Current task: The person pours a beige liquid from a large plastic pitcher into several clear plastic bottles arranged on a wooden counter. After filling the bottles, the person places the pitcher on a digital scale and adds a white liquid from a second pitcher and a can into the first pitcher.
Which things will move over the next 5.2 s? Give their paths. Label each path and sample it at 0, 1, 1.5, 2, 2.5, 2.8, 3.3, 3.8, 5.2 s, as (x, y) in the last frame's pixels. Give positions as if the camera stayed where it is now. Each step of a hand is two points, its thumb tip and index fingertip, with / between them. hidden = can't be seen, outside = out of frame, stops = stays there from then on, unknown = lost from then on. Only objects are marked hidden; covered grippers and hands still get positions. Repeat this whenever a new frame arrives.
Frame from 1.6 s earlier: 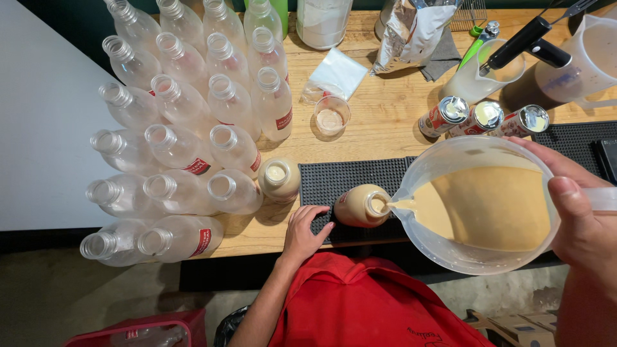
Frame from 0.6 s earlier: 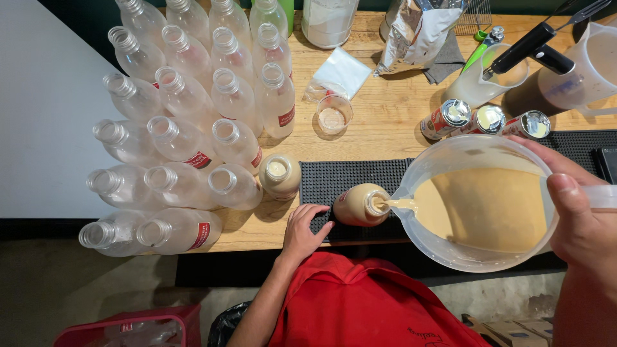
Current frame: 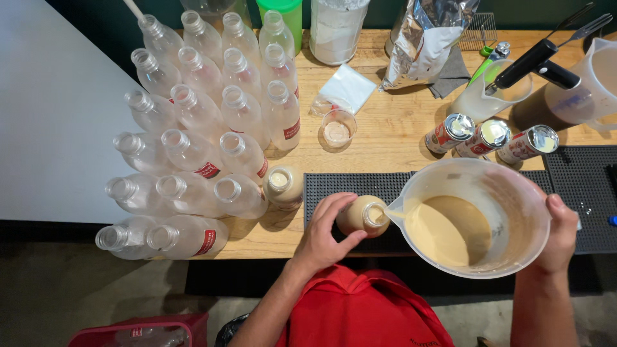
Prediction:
large clear plastic mixing pitcher: (469, 219) (439, 189) (438, 190) (439, 189) (440, 190) (436, 190) (441, 189) (445, 190) (524, 226)
clear plastic bottle with red label: (362, 216) (346, 171) (293, 141) (280, 147) stops
clear plastic bottle with red label: (282, 116) (282, 116) (282, 116) (282, 116) (282, 116) (305, 108) (378, 204) (378, 220) (390, 224)
left hand: (365, 237)/(357, 204) (366, 181)/(353, 153) (301, 144)/(292, 124) (286, 150)/(275, 133) (285, 113)/(272, 82) (302, 100)/(302, 75) (381, 216)/(386, 188) (398, 247)/(366, 201) (410, 256)/(401, 207)
right hand: (554, 204)/(506, 180) (506, 195)/(472, 165) (505, 195)/(470, 166) (504, 195)/(469, 166) (503, 195)/(470, 166) (502, 194)/(474, 163) (504, 195)/(478, 162) (513, 194)/(486, 162) (589, 206)/(552, 182)

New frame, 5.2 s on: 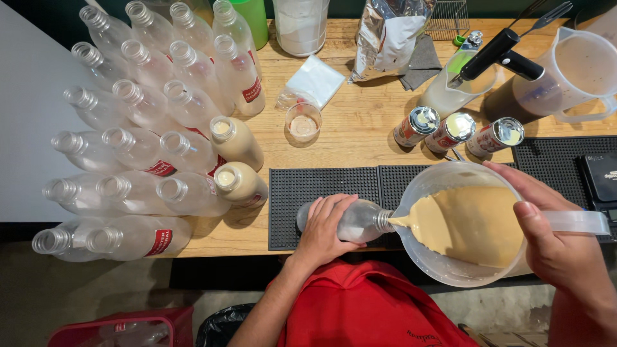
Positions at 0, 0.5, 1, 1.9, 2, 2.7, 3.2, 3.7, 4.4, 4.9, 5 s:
right hand: (521, 204)/(492, 178) (518, 201)/(492, 172) (518, 200)/(490, 169) (516, 204)/(492, 167) (516, 204)/(491, 167) (509, 203)/(486, 164) (504, 207)/(485, 165) (494, 212)/(475, 167) (481, 215)/(464, 168) (474, 216)/(458, 168) (474, 216)/(457, 168)

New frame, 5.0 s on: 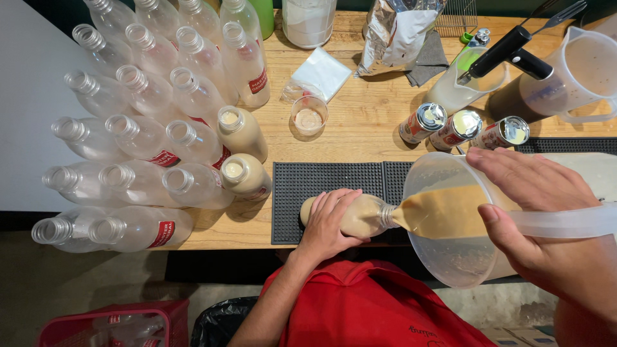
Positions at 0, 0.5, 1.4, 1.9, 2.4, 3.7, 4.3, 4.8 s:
large clear plastic mixing pitcher: (484, 219) (488, 216) (502, 201) (481, 209) (424, 199) (392, 185) (389, 185) (381, 171)
clear plastic bottle with red label: (349, 215) (349, 214) (351, 213) (348, 211) (334, 208) (308, 140) (261, 93) (249, 104)
left hand: (370, 247)/(361, 197) (370, 246)/(361, 196) (371, 245)/(361, 196) (368, 243)/(355, 194) (347, 238)/(325, 189) (319, 143)/(310, 108) (261, 78)/(249, 48) (245, 95)/(234, 71)
right hand: (487, 213)/(471, 163) (477, 213)/(464, 163) (423, 232)/(421, 172) (456, 201)/(444, 155) (492, 184)/(448, 161) (452, 180)/(422, 154) (449, 178)/(423, 154) (441, 161)/(426, 175)

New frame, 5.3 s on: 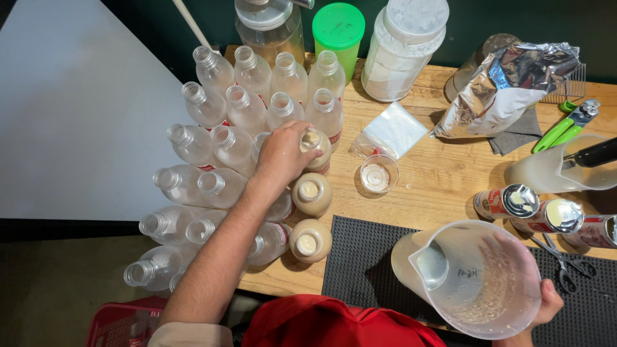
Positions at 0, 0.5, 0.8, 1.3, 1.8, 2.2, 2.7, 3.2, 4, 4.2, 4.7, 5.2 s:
large clear plastic mixing pitcher: (468, 278) (462, 278) (479, 309) outside outside outside outside outside outside stops
clear plastic bottle with red label: (314, 148) (298, 156) stops
left hand: (321, 158)/(312, 133) (377, 204)/(374, 169) (407, 284)/(417, 263) outside outside outside outside outside outside outside outside outside
right hand: (548, 293)/(513, 251) (541, 296)/(504, 248) (562, 336)/(528, 282) outside outside outside outside outside outside outside outside outside

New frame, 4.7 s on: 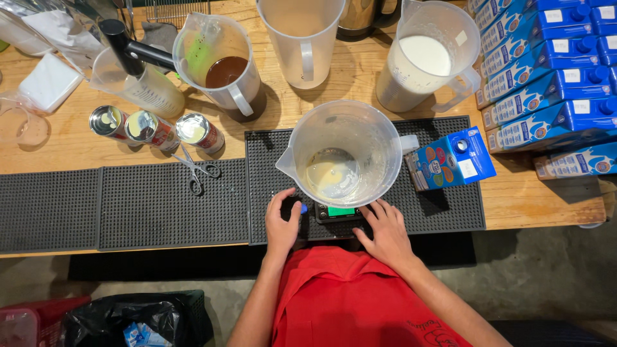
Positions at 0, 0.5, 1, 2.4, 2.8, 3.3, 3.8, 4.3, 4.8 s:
open blue milk carton: (450, 161) (450, 161) (450, 161) (452, 162) (454, 162) (455, 163) (513, 142) stops
left hand: (300, 209)/(296, 194) (306, 213)/(302, 200) (306, 221)/(303, 204) (310, 217)/(304, 208) (364, 237)/(364, 232) (432, 204)/(420, 170) (473, 190)/(465, 151) (443, 181)/(434, 152) (417, 181)/(418, 169)
right hand: (356, 234)/(362, 211) (359, 227)/(367, 205) (366, 222)/(376, 204) (430, 186)/(470, 181) (429, 188)/(469, 181) (422, 190)/(459, 184) (462, 170)/(500, 166) (464, 192)/(474, 190) (455, 95)/(443, 106)

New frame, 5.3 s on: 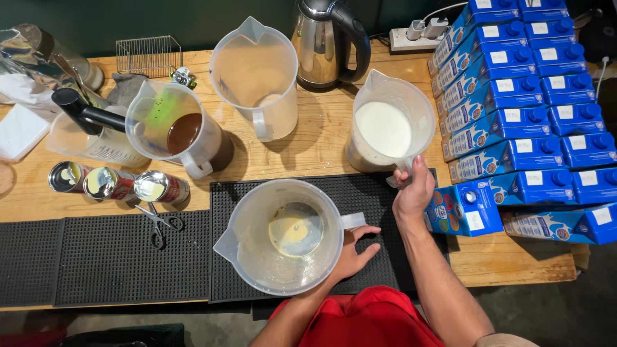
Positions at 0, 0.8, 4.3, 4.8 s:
clear plastic pitcher of milk: (390, 125) (425, 298) hidden hidden
left hand: (377, 251)/(378, 234) (337, 327)/(342, 311) (247, 281)/(243, 276) (247, 281)/(243, 276)
right hand: (422, 161)/(408, 174) outside unknown

